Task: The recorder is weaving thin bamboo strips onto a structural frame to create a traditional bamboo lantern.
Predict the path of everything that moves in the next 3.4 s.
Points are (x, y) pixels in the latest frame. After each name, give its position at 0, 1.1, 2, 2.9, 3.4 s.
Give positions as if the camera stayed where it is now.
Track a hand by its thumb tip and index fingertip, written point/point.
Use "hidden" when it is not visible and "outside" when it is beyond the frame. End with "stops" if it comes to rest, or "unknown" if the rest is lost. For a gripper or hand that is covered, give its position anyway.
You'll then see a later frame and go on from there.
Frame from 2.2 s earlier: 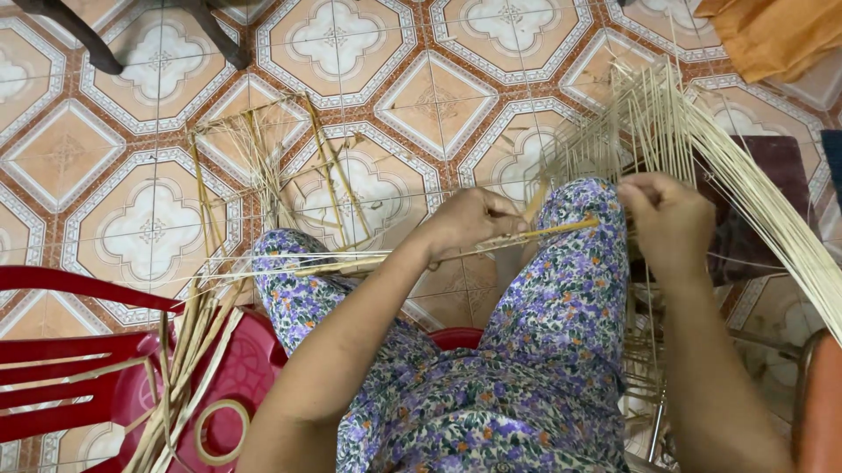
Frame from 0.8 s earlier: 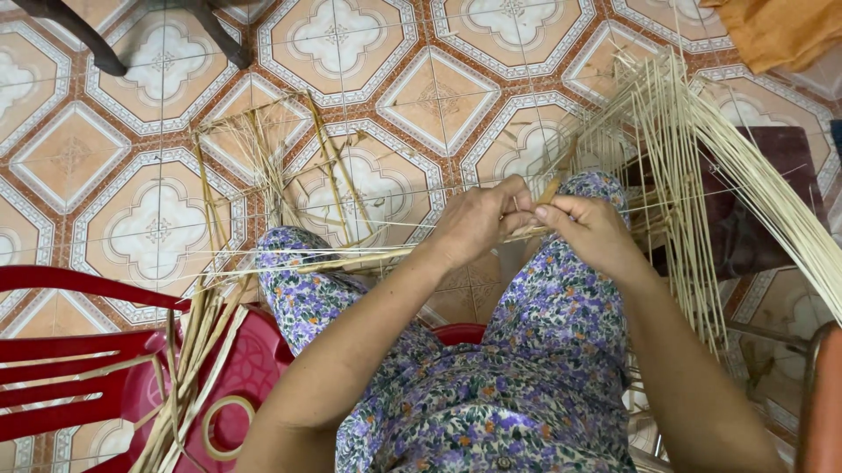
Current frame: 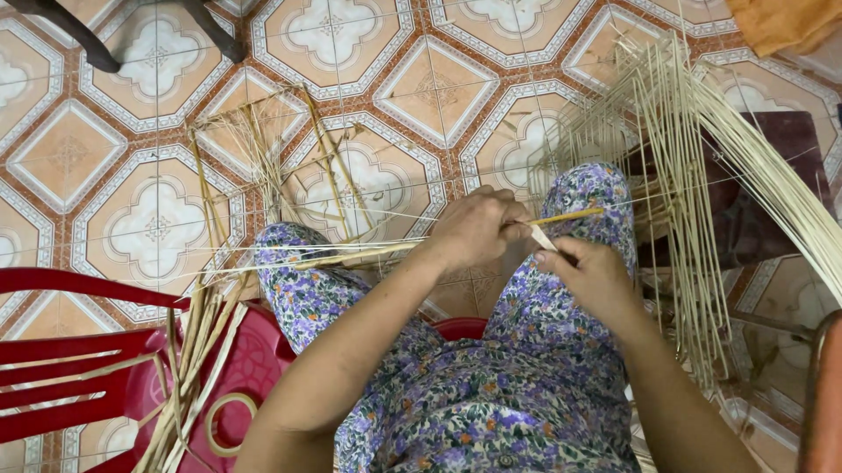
short flat tan fiber strip: (543, 239) (545, 238) (506, 160) (549, 225) (561, 223)
left hand: (525, 234)/(522, 228) (531, 197)/(534, 212) (517, 202)/(487, 133) (534, 206)/(526, 207) (527, 214)/(530, 214)
right hand: (542, 261)/(543, 260) (554, 255)/(545, 256) (580, 207)/(565, 175) (547, 233)/(556, 197) (583, 223)/(579, 232)

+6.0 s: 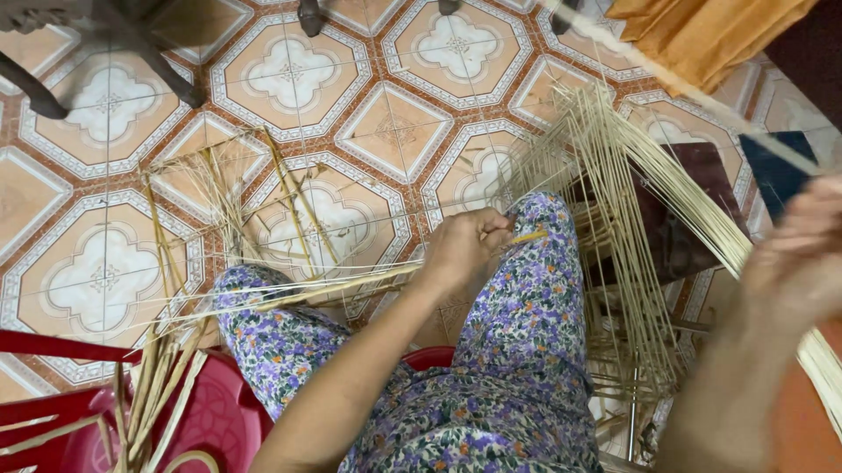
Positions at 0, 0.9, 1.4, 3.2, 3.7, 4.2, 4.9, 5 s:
bamboo lantern frame with thin ribs: (388, 273) (390, 270) (388, 274) hidden hidden (425, 251) (398, 276) (402, 275)
long thin pale bamboo stick: (710, 105) (525, 238) (532, 237) hidden hidden hidden (611, 237) (614, 238)
long flat tan fiber strip: hidden hidden hidden outside (76, 418) outside (506, 277) (510, 270)
left hand: (508, 239)/(505, 238) (512, 231)/(504, 224) (500, 232)/(501, 233) (473, 241)/(470, 222) (111, 408)/(93, 425) outside (506, 292)/(511, 247) (507, 286)/(508, 242)
right hand: outside/(841, 227) (577, 232)/(569, 227) (522, 262)/(518, 245) unknown

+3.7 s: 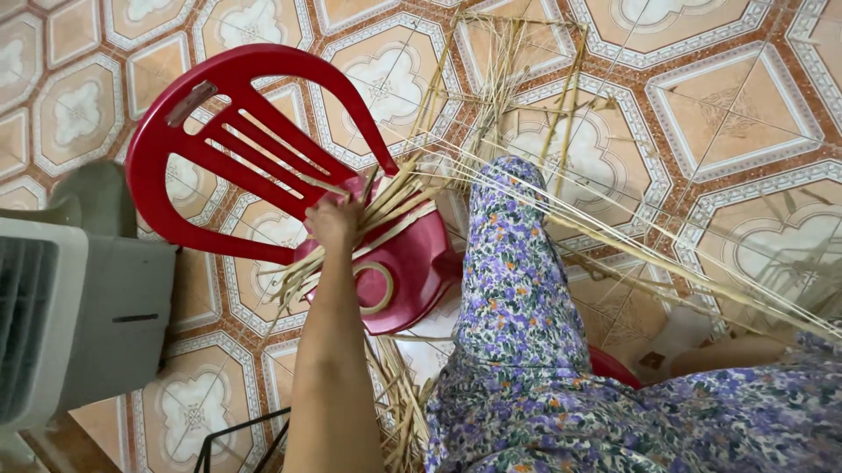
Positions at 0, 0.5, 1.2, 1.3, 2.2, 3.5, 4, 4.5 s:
bamboo lantern frame with thin ribs: hidden (696, 281) (668, 287) (684, 292) (697, 293) (677, 287) (681, 292) (686, 293)
long flat tan fiber strip: (329, 191) (324, 134) outside outside outside outside outside outside
left hand: (344, 199)/(328, 202) (298, 126)/(318, 126) (831, 412)/outside (833, 406)/outside outside outside outside outside

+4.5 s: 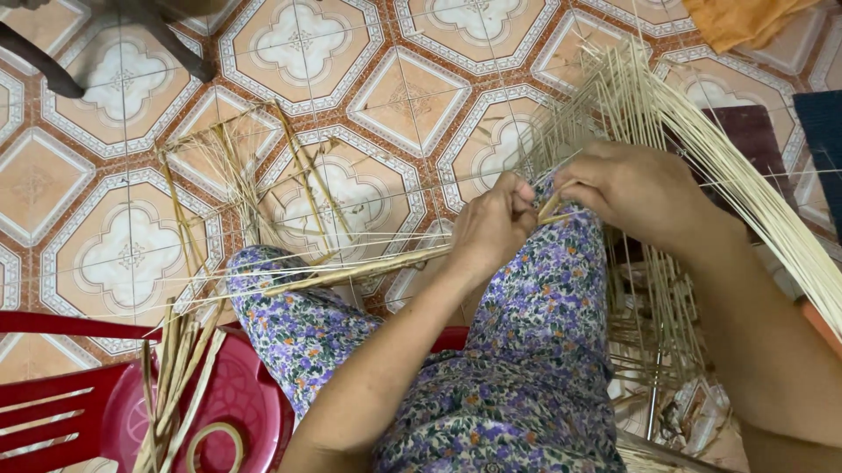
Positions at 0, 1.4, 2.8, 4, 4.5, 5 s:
bamboo lantern frame with thin ribs: (410, 256) (395, 258) (397, 249) (395, 248) (404, 248) (403, 254)
long thin pale bamboo stick: (559, 204) (578, 198) (584, 194) (588, 193) (589, 193) (597, 198)
long flat tan fiber strip: (551, 204) (551, 238) (602, 260) (548, 230) (622, 117) (537, 234)
left hand: (530, 218)/(526, 200) (506, 240)/(495, 232) (526, 219)/(527, 211) (520, 228)/(530, 218) (532, 203)/(526, 214) (532, 210)/(533, 225)
right hand: (563, 197)/(562, 187) (564, 250)/(557, 245) (661, 324)/(639, 332) (571, 242)/(556, 254) outside/(739, 77) (545, 246)/(545, 220)

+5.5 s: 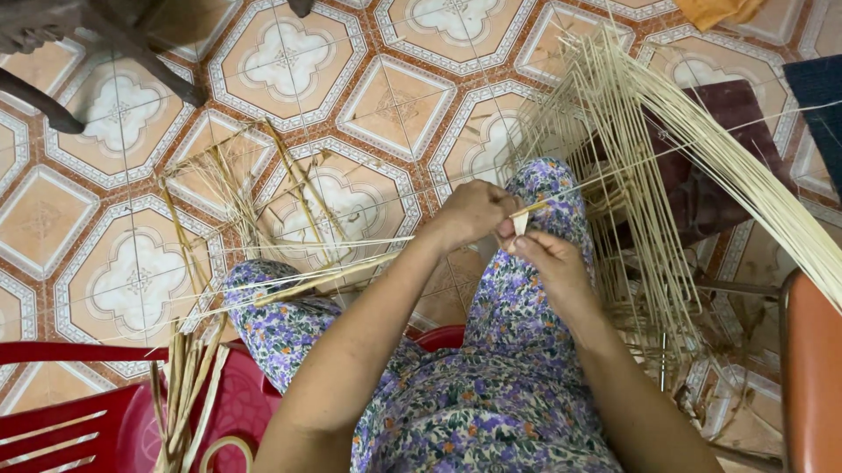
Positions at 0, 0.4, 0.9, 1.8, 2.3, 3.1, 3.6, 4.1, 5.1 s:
long thin pale bamboo stick: (576, 187) (583, 198) (482, 106) (508, 106) (519, 96) (416, 172) (396, 193) (388, 200) (399, 203)
long flat tan fiber strip: (521, 226) (543, 236) (571, 241) (541, 224) (541, 225) (541, 227) (574, 216) (523, 181) (578, 256)
left hand: (518, 205)/(514, 212) (551, 211)/(545, 215) (520, 194)/(518, 178) (532, 209)/(519, 192) (524, 214)/(517, 187) (519, 224)/(523, 226) (520, 215)/(520, 204) (525, 213)/(517, 205) (525, 230)/(542, 217)
right hand: (518, 245)/(507, 234) (560, 245)/(549, 247) (608, 257)/(589, 270) (556, 239)/(548, 225) (537, 237)/(536, 218) (554, 233)/(546, 228) (595, 226)/(583, 218) (525, 167)/(523, 156) (604, 289)/(579, 289)

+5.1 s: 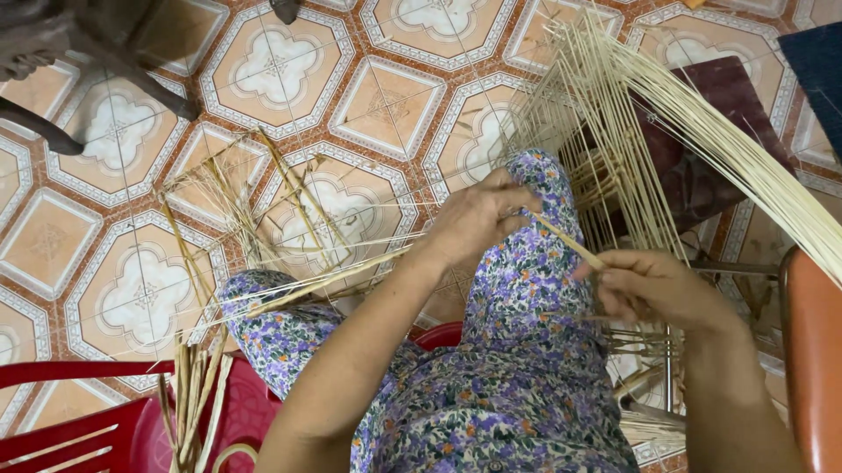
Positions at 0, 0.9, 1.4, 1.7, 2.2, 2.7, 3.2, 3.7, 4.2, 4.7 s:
long flat tan fiber strip: (576, 247) (512, 181) (526, 204) (521, 208) (595, 205) (619, 217) (609, 161) (494, 142) (513, 117) (571, 93)
large dark metal scissors: hidden hidden hidden hidden hidden hidden (697, 192) (691, 192) (716, 262) (603, 241)
left hand: (521, 225)/(537, 210) (514, 209)/(508, 191) (514, 221)/(506, 217) (527, 225)/(513, 231) (512, 228)/(523, 195) (549, 215)/(548, 199) (541, 188)/(536, 197) (519, 170)/(523, 182) (532, 159)/(527, 172) (554, 169)/(544, 163)
right hand: (603, 279)/(579, 280) (535, 189)/(532, 171) (545, 194)/(545, 186) (535, 217)/(531, 219) (646, 190)/(641, 204) (702, 204)/(681, 234) (693, 213)/(696, 205) (685, 227)/(707, 205) (762, 308)/(759, 265) (599, 286)/(613, 229)

